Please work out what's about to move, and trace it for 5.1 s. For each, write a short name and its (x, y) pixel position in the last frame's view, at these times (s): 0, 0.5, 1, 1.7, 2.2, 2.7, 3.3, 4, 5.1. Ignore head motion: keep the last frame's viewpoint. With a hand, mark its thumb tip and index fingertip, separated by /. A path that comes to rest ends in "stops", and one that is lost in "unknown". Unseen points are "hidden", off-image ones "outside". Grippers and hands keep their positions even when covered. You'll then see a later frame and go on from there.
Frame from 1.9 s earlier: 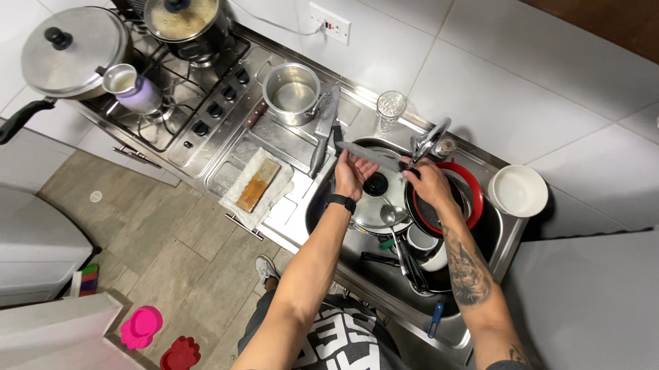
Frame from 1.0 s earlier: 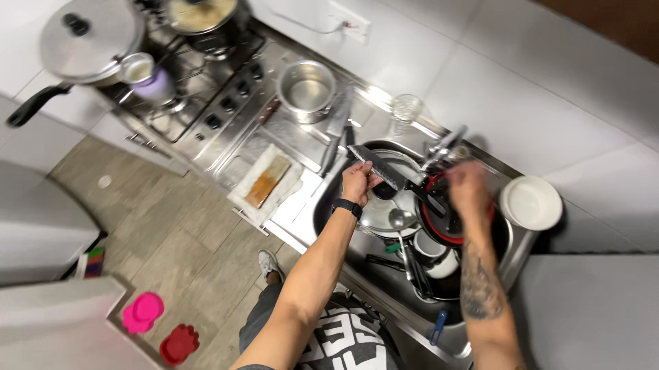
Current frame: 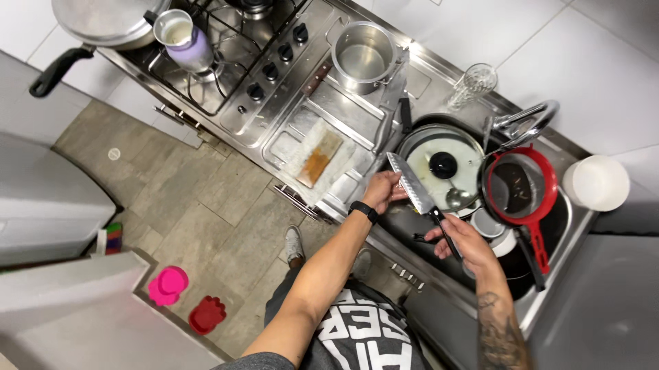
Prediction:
black-handled santoku knife: (423, 202) (352, 185) (322, 178) (310, 185) (307, 185) (317, 165) (313, 167) (315, 183) (319, 170)
left hand: (400, 172)/(400, 177) (319, 167)/(320, 169) (293, 167)/(303, 161) (289, 187)/(298, 174) (303, 199)/(307, 175) (304, 178)/(310, 159) (300, 182)/(307, 164) (296, 187)/(300, 169) (291, 165)/(295, 149)
right hand: (444, 222)/(435, 215) (355, 209)/(357, 191) (321, 189)/(327, 173) (308, 192)/(313, 177) (307, 193)/(310, 179) (318, 176)/(322, 169) (317, 179)/(318, 166) (319, 196)/(321, 183) (319, 181)/(322, 168)

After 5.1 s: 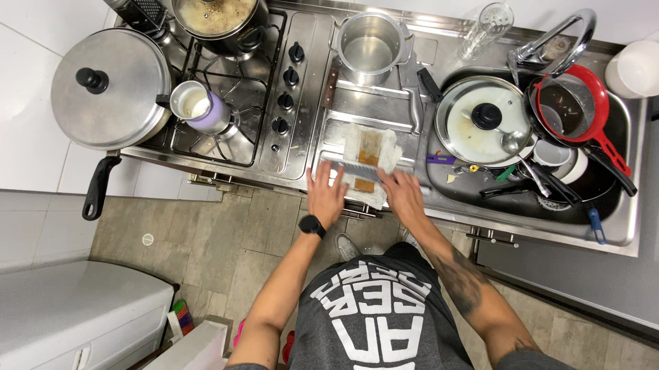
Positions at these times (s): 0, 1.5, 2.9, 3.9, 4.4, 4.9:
black-handled santoku knife: (376, 176) (373, 179) (405, 184) (402, 183) (401, 188) (397, 183)
left hand: (347, 183)/(344, 167) (351, 187)/(341, 172) (380, 187)/(375, 172) (383, 178)/(376, 162) (380, 183)/(376, 166) (373, 182)/(368, 166)
right hand: (379, 186)/(377, 173) (381, 189)/(376, 175) (411, 197)/(409, 182) (403, 199)/(405, 183) (405, 205)/(406, 189) (399, 195)/(399, 180)

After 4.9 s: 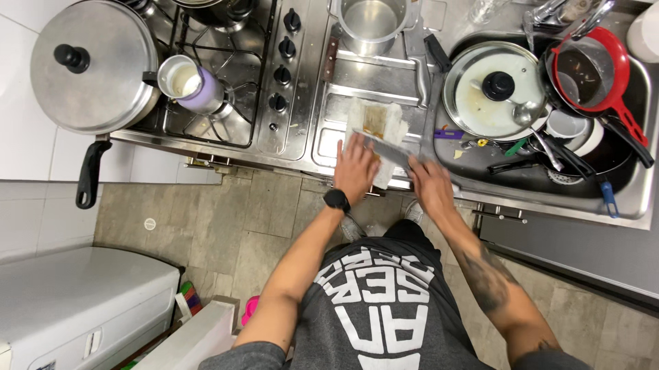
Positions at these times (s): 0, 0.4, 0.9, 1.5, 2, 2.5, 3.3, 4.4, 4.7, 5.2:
black-handled santoku knife: (405, 161) (411, 178) (420, 175) (419, 184) (420, 188) (419, 186) (419, 161) (390, 173) (380, 155) (378, 155)
left hand: (379, 162)/(373, 144) (389, 184)/(380, 162) (393, 181)/(384, 155) (386, 182)/(380, 159) (393, 186)/(387, 159) (396, 184)/(390, 158) (392, 161)/(381, 138) (388, 183)/(373, 156) (378, 165)/(365, 142) (353, 163)/(359, 147)
right hand: (407, 174)/(406, 158) (418, 192)/(417, 173) (426, 189)/(423, 170) (422, 197)/(420, 177) (425, 204)/(424, 185) (426, 206)/(425, 187) (426, 174)/(424, 155) (394, 183)/(391, 166) (388, 167)/(384, 151) (384, 167)/(380, 149)

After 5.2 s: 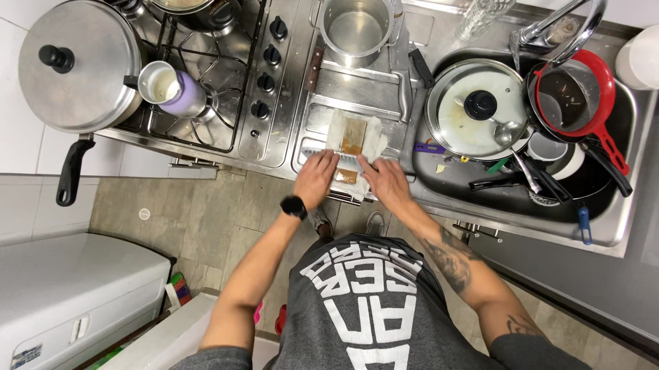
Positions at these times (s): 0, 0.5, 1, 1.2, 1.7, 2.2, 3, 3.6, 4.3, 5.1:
black-handled santoku knife: (356, 164) (361, 162) (363, 159) (361, 164) (358, 161) (357, 150) (358, 183) (360, 173) (361, 154) (377, 188)
left hand: (332, 172)/(339, 156) (334, 166)/(339, 157) (334, 160)/(340, 154) (330, 166)/(338, 158) (330, 160)/(336, 154) (332, 150)/(337, 143) (332, 181)/(338, 175) (331, 175)/(336, 168) (335, 156)/(340, 148) (336, 186)/(340, 174)
right hand: (361, 176)/(358, 159) (365, 174)/(371, 166) (368, 168)/(370, 160) (364, 175)/(366, 166) (362, 171)/(364, 161) (362, 160)/(364, 150) (363, 193)/(365, 181) (363, 185)/(365, 174) (366, 165)/(368, 154) (381, 200)/(384, 188)

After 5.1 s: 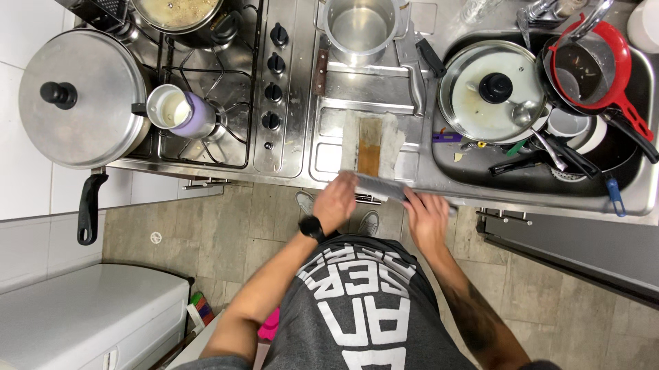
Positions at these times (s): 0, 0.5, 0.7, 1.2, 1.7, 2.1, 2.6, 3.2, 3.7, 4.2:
black-handled santoku knife: (396, 191) (385, 171) (413, 200) (408, 215) (407, 216) (398, 194) (401, 192) (402, 192) (406, 197) (408, 195)
left hand: (353, 194)/(356, 182) (340, 172)/(343, 158) (366, 200)/(370, 182) (371, 206)/(378, 183) (376, 207)/(381, 185) (373, 178)/(373, 159) (372, 178)/(372, 159) (373, 185)/(372, 163) (379, 190)/(377, 163) (380, 190)/(379, 160)
right hand: (402, 203)/(403, 191) (387, 181)/(390, 169) (417, 213)/(421, 200) (413, 237)/(417, 222) (413, 240)/(417, 225) (402, 215)/(407, 200) (405, 212)/(407, 198) (409, 210)/(410, 196) (411, 216)/(412, 204) (414, 215)/(416, 202)

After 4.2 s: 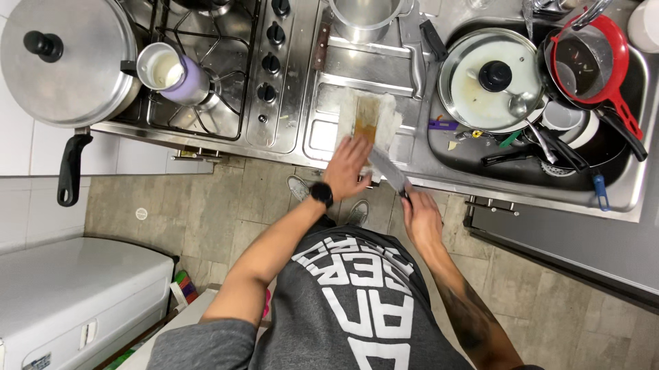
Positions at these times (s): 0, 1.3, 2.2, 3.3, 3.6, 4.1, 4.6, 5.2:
black-handled santoku knife: (398, 181) (399, 169) (401, 184) (382, 156) (371, 164) (367, 163) (369, 158) (373, 170)
left hand: (371, 174)/(372, 143) (375, 162)/(367, 132) (373, 186)/(365, 154) (336, 154)/(343, 143) (327, 159)/(333, 149) (323, 163)/(327, 154) (324, 162)/(328, 153) (329, 166)/(335, 157)
right hand: (403, 201)/(406, 188) (401, 184)/(404, 173) (407, 201)/(406, 187) (388, 169)/(391, 164) (381, 175)/(376, 161) (379, 172)/(371, 159) (380, 168)/(374, 154) (384, 179)/(380, 167)

